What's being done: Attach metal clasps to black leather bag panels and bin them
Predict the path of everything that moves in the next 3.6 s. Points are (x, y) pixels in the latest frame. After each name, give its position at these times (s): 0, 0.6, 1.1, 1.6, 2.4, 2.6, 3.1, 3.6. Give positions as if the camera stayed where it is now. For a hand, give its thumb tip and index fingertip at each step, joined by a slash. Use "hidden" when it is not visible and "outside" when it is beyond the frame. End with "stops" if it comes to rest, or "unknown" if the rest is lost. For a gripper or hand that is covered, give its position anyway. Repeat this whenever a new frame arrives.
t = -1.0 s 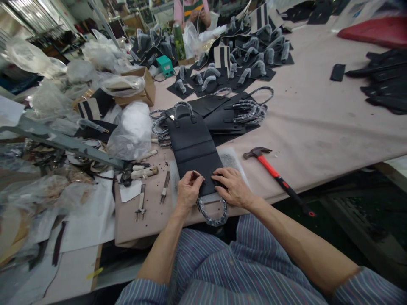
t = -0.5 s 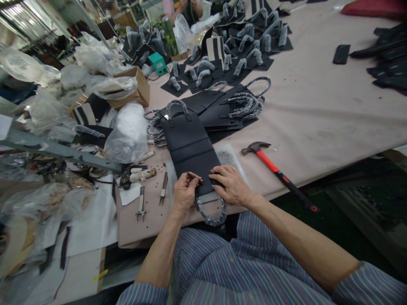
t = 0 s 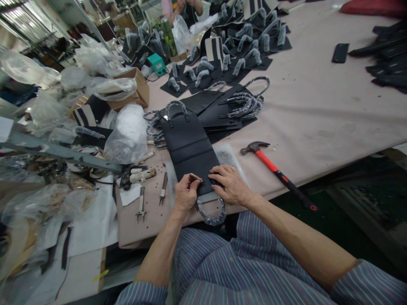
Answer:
claw hammer with red and black handle: (274, 169) (272, 169) (270, 169) (238, 170) (239, 182) (257, 159) (270, 169) (270, 169)
thin metal punch: (195, 178) (199, 179) (201, 177) (202, 177) (204, 179) (202, 179) (199, 180) (159, 176)
left hand: (197, 180)/(199, 180) (200, 182)/(202, 183) (201, 183)/(203, 182) (200, 183)/(203, 184) (201, 184)/(204, 184) (200, 183)/(204, 183) (202, 182)/(205, 182) (164, 176)/(162, 175)
right hand: (215, 186)/(208, 177) (250, 170)/(251, 161) (270, 176)/(274, 174) (233, 178)/(245, 183) (234, 186)/(245, 193) (257, 165)/(264, 176) (225, 186)/(212, 176) (227, 189)/(211, 179)

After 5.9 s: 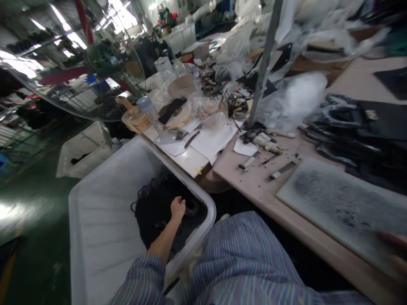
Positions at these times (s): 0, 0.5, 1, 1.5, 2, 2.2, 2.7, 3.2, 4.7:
black leather bag panel with handles and clasp: (378, 120) (378, 120) (369, 126) (369, 128) (327, 169) (330, 172) (327, 172) (330, 170) (339, 175)
left hand: (183, 200)/(182, 198) (308, 189)/(341, 189) (351, 126)/(350, 122) outside/(404, 135) (357, 247)/(362, 237) (368, 264)/(373, 246) (389, 275)/(394, 262) (350, 216)/(346, 213) (332, 203)/(337, 207)

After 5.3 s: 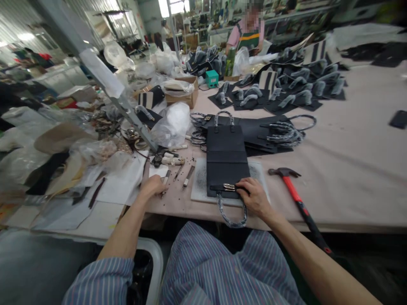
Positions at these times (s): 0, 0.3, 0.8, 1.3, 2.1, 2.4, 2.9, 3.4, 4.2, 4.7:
black leather bag panel with handles and clasp: (227, 158) (230, 158) (229, 157) (229, 156) (230, 154) (230, 154) (230, 154) (231, 154) (235, 154) (236, 153)
two-pronged metal punch tool: (165, 180) (163, 177) (199, 174) (199, 176) (201, 176) (201, 176) (203, 179) (200, 174) (238, 178) (244, 180)
left hand: (166, 189)/(162, 189) (170, 182)/(164, 182) (208, 181)/(205, 176) (209, 181)/(206, 179) (210, 180)/(207, 179) (210, 181)/(207, 179) (212, 183)/(209, 180) (206, 178)/(203, 177) (245, 184)/(243, 180) (249, 186)/(249, 182)
right hand: (240, 189)/(237, 188) (236, 190)/(234, 186) (235, 188)/(234, 186) (235, 187)/(234, 186) (235, 186)/(234, 185) (235, 187)/(234, 185) (235, 187)/(234, 185) (237, 187)/(235, 183) (256, 195)/(253, 184) (255, 194)/(254, 184)

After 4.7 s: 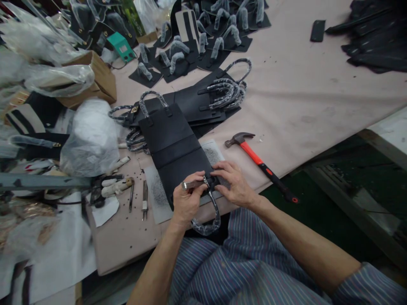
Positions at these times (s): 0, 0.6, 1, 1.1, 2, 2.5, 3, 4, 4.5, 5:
claw hammer with red and black handle: (258, 161) (258, 161) (258, 161) (258, 161) (258, 161) (258, 161) (256, 161) (264, 170) (271, 179) (253, 154)
two-pronged metal punch tool: (195, 184) (197, 184) (200, 189) (202, 194) (197, 186) (204, 179) (207, 178) stops
left hand: (205, 184)/(203, 180) (207, 184)/(205, 181) (208, 187)/(207, 183) (209, 189)/(209, 185) (205, 184)/(206, 182) (208, 181)/(211, 179) (208, 183)/(211, 181) (208, 183)/(211, 182) (209, 182)/(212, 181) (211, 184)/(214, 179)
right hand: (217, 185)/(211, 176) (218, 185)/(211, 175) (218, 185)/(212, 175) (218, 185)/(211, 175) (217, 185)/(212, 175) (218, 185)/(213, 174) (259, 170)/(260, 164) unknown

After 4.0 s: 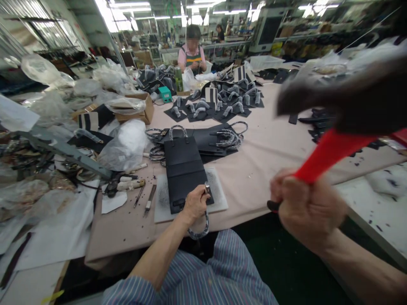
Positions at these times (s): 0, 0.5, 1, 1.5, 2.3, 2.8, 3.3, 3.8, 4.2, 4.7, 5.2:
claw hammer with red and black handle: (247, 194) (248, 196) (243, 186) (245, 189) stops
two-pronged metal punch tool: (207, 189) (207, 193) (207, 190) (207, 199) (152, 200) (156, 203) (158, 201) (159, 205) (159, 204) (159, 204) (167, 204)
left hand: (206, 196)/(209, 196) (207, 196)/(209, 196) (209, 197)/(211, 193) (209, 198)/(211, 197) (162, 201)/(163, 199) (164, 203)/(165, 202) (167, 202)/(168, 200) (170, 205)/(170, 202) (170, 205)/(170, 202) (171, 205)/(171, 202) (174, 205)/(174, 203)

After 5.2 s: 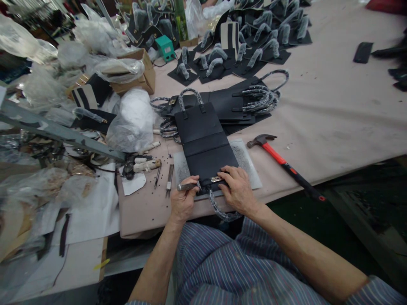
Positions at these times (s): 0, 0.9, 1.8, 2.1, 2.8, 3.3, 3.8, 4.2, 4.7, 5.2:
claw hammer with red and black handle: (282, 162) (282, 162) (282, 162) (278, 166) (241, 181) (299, 115) (275, 156) (287, 167) stops
two-pronged metal punch tool: (189, 186) (188, 191) (195, 181) (194, 179) (196, 182) (196, 176) (196, 180) (198, 181) (168, 178) (150, 186)
left hand: (197, 186)/(197, 184) (197, 189)/(197, 186) (199, 184)/(201, 182) (199, 184)/(202, 181) (199, 184)/(202, 182) (200, 184)/(203, 181) (200, 185)/(202, 178) (203, 182)/(203, 177) (176, 177)/(177, 174) (156, 192)/(152, 191)
right hand: (221, 183)/(217, 176) (222, 183)/(217, 175) (257, 166)/(257, 156) (278, 172)/(282, 171) (248, 183)/(262, 189) (273, 158)/(282, 168) (275, 160)/(280, 172) (243, 175)/(237, 161) (225, 187)/(218, 173) (231, 179)/(225, 179)

